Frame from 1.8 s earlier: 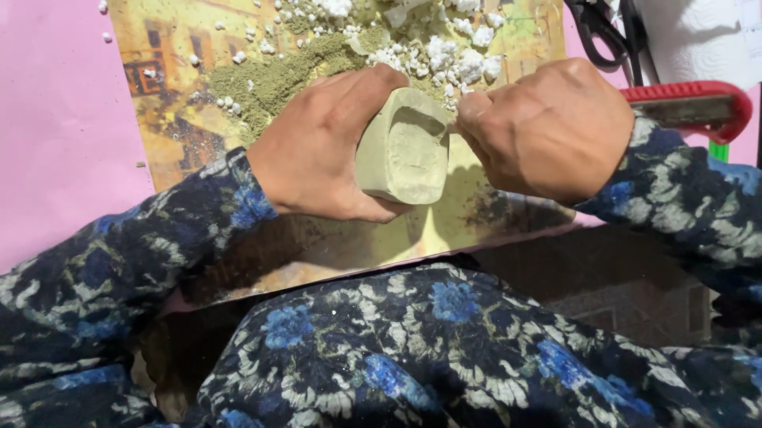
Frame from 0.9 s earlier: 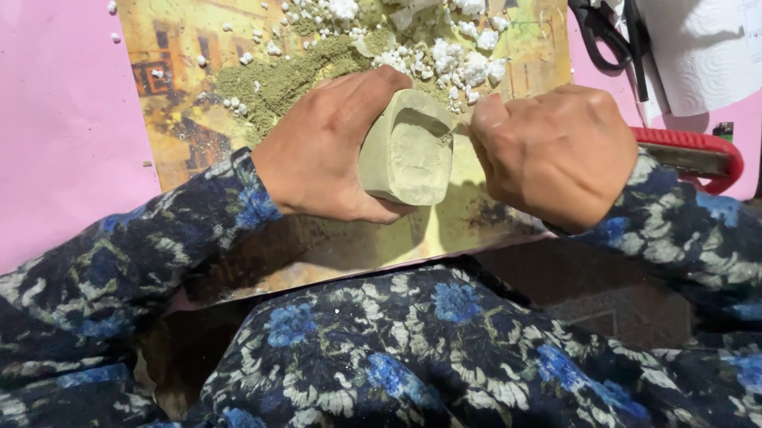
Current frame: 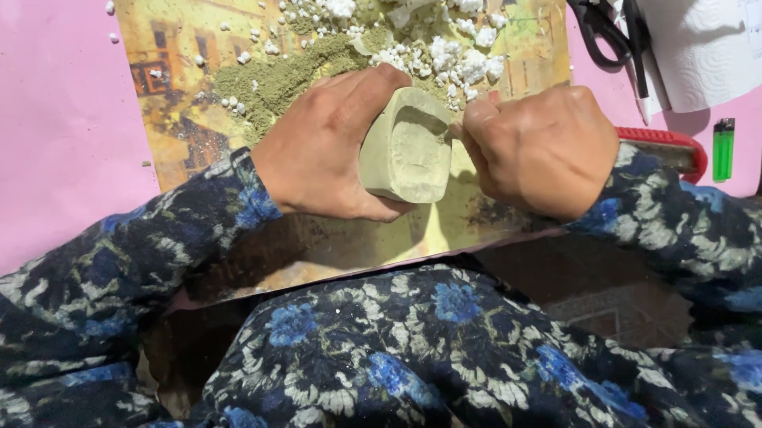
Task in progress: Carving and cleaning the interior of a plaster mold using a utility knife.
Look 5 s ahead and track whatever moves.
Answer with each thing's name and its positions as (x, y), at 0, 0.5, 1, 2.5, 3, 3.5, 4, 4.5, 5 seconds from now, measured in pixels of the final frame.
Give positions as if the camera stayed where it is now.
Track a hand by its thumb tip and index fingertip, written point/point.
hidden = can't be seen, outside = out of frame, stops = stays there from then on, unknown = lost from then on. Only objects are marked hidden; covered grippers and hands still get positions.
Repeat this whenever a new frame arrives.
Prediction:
pale green plaster mold: (410, 145) (410, 146) (410, 149) (342, 88) (379, 71) (362, 101) (356, 140) (366, 136) (367, 140)
red utility knife: (633, 146) (639, 152) (639, 156) (585, 138) (565, 131) (565, 131) (499, 118) (453, 134) (421, 127)
left hand: (410, 201)/(411, 96) (409, 202)/(411, 91) (410, 205)/(413, 95) (315, 143)/(377, 37) (371, 129)/(373, 15) (364, 166)/(353, 37) (341, 200)/(354, 81) (368, 200)/(357, 77) (375, 200)/(360, 79)
right hand: (474, 131)/(489, 113) (480, 140)/(499, 138) (481, 156)/(495, 142) (458, 120)/(477, 109) (382, 221)/(380, 108) (434, 155)/(421, 108) (494, 137)/(498, 105) (452, 170)/(414, 131) (443, 185)/(368, 136)

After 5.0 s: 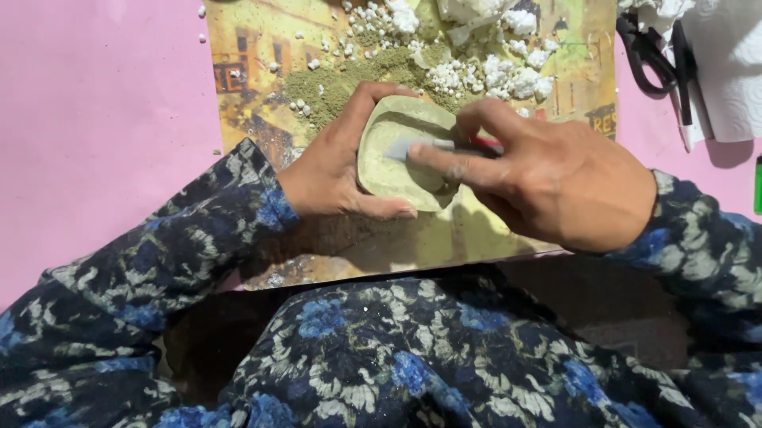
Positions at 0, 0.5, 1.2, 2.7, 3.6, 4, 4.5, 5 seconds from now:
red utility knife: (467, 147) (459, 153) (456, 164) (457, 167) (467, 151) (463, 149) (457, 144) (455, 162)
right hand: (481, 204)/(411, 152) (477, 190)/(412, 161) (465, 202)/(405, 165) (469, 209)/(402, 169) (484, 195)/(418, 159) (480, 195)/(419, 161) (480, 187)/(412, 155) (478, 198)/(407, 170)

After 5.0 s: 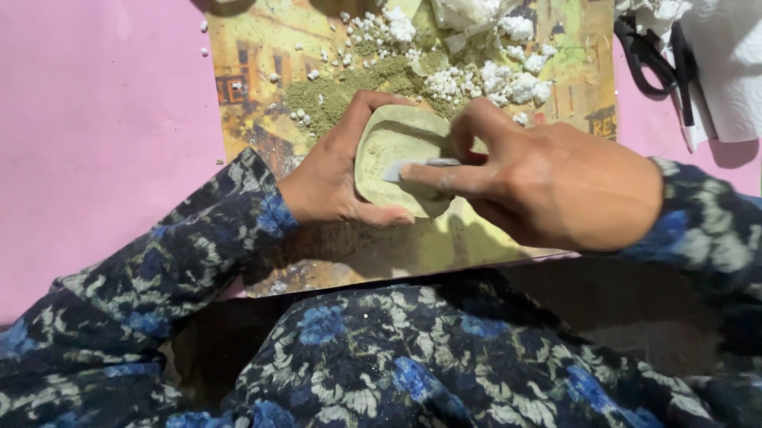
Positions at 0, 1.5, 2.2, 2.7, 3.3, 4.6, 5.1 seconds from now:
pale green plaster mold: (406, 160) (410, 163) (410, 163) (408, 147) (410, 139) (422, 131) (420, 128)
red utility knife: (448, 163) (525, 169) (435, 183) (490, 148) (514, 157) (478, 149) (471, 138)
left hand: (406, 220)/(402, 107) (389, 228)/(376, 149) (416, 235)/(385, 107) (426, 205)/(364, 107) (380, 190)/(427, 75) (437, 202)/(403, 73) (435, 195)/(399, 71)
right hand: (473, 198)/(403, 171) (539, 210)/(485, 170) (515, 233)/(438, 176) (552, 199)/(498, 148) (563, 207)/(514, 151) (489, 193)/(445, 130) (475, 186)/(436, 124)

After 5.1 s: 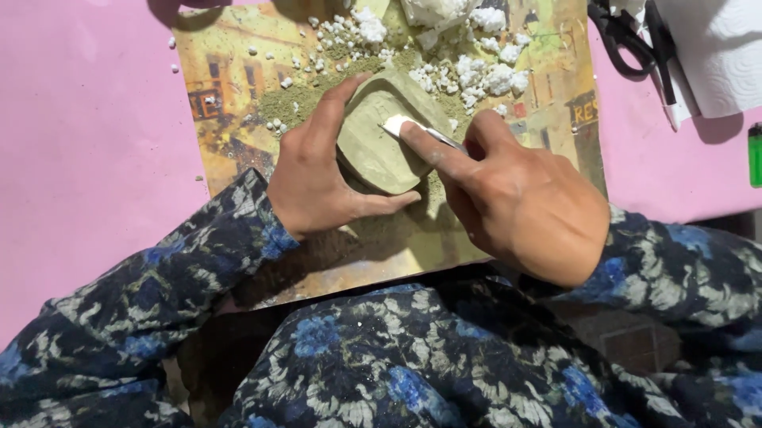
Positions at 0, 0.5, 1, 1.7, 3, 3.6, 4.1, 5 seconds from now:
red utility knife: (443, 139) (440, 142) (430, 122) (431, 129) (472, 152) (399, 139) (387, 117) (387, 128)
left hand: (414, 199)/(363, 73) (415, 201)/(364, 73) (414, 197)/(366, 73) (412, 202)/(368, 77) (418, 211)/(383, 128) (406, 208)/(348, 55) (409, 206)/(359, 58) (407, 201)/(362, 56)
right hand: (452, 188)/(405, 127) (461, 197)/(407, 133) (449, 179)/(398, 105) (444, 180)/(396, 113) (536, 224)/(489, 154) (465, 200)/(412, 136) (449, 175)/(400, 110) (445, 193)/(396, 121)

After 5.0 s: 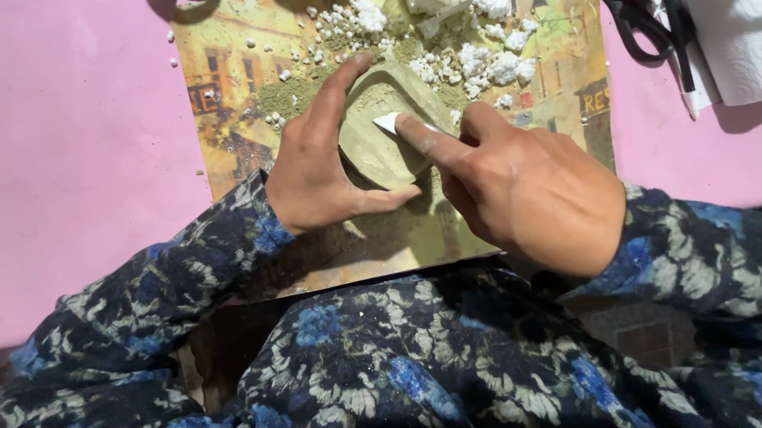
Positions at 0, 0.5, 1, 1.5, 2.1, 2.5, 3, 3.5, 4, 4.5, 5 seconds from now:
pale green plaster mold: (392, 127) (395, 127) (398, 128) (398, 129) (403, 129) (401, 129) (403, 130) (407, 130) (405, 136) stops
red utility knife: (392, 122) (402, 135) (396, 116) (400, 122) (398, 111) (399, 124) (394, 112) (400, 142) (472, 138) (476, 143) (472, 147)
left hand: (413, 195)/(366, 51) (414, 196)/(371, 56) (414, 196)/(377, 59) (416, 196)/(377, 58) (417, 197)/(381, 58) (418, 199)/(378, 58) (417, 196)/(381, 60) (415, 198)/(383, 61) (420, 211)/(390, 95) (414, 199)/(376, 100) (395, 215)/(401, 83)
right hand: (450, 187)/(401, 115) (458, 199)/(404, 128) (435, 173)/(402, 111) (457, 182)/(411, 117) (451, 173)/(410, 104) (451, 190)/(409, 123) (437, 175)/(407, 102) (448, 209)/(402, 133) (534, 207)/(487, 141) (530, 201)/(494, 150) (534, 205)/(488, 151)

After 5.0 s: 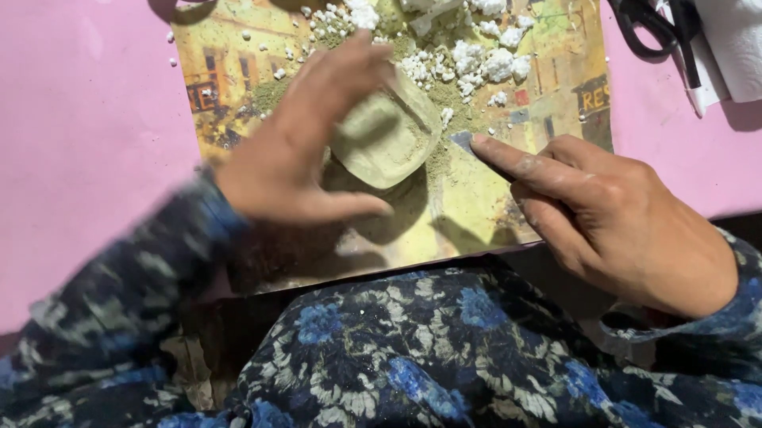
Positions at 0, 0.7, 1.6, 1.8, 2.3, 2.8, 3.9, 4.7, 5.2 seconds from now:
pale green plaster mold: (386, 131) (387, 139) (383, 142) (384, 142) (386, 141) (389, 139) (388, 137) (389, 141) (396, 143)
red utility knife: (466, 140) (406, 162) (374, 143) (377, 150) (380, 154) (375, 138) (398, 125) (405, 138) (462, 92)
left hand: (388, 210)/(392, 75) (417, 222)/(355, 60) (408, 206)/(376, 81) (407, 204)/(378, 81) (407, 202)/(376, 81) (409, 201)/(376, 80) (410, 200)/(376, 77) (410, 203)/(375, 81) (411, 224)/(402, 106)
right hand: (528, 199)/(481, 145) (479, 214)/(417, 159) (438, 190)/(388, 138) (447, 196)/(385, 143) (448, 201)/(383, 148) (436, 186)/(386, 132) (457, 176)/(410, 123) (464, 191)/(420, 135) (529, 167)/(476, 94)

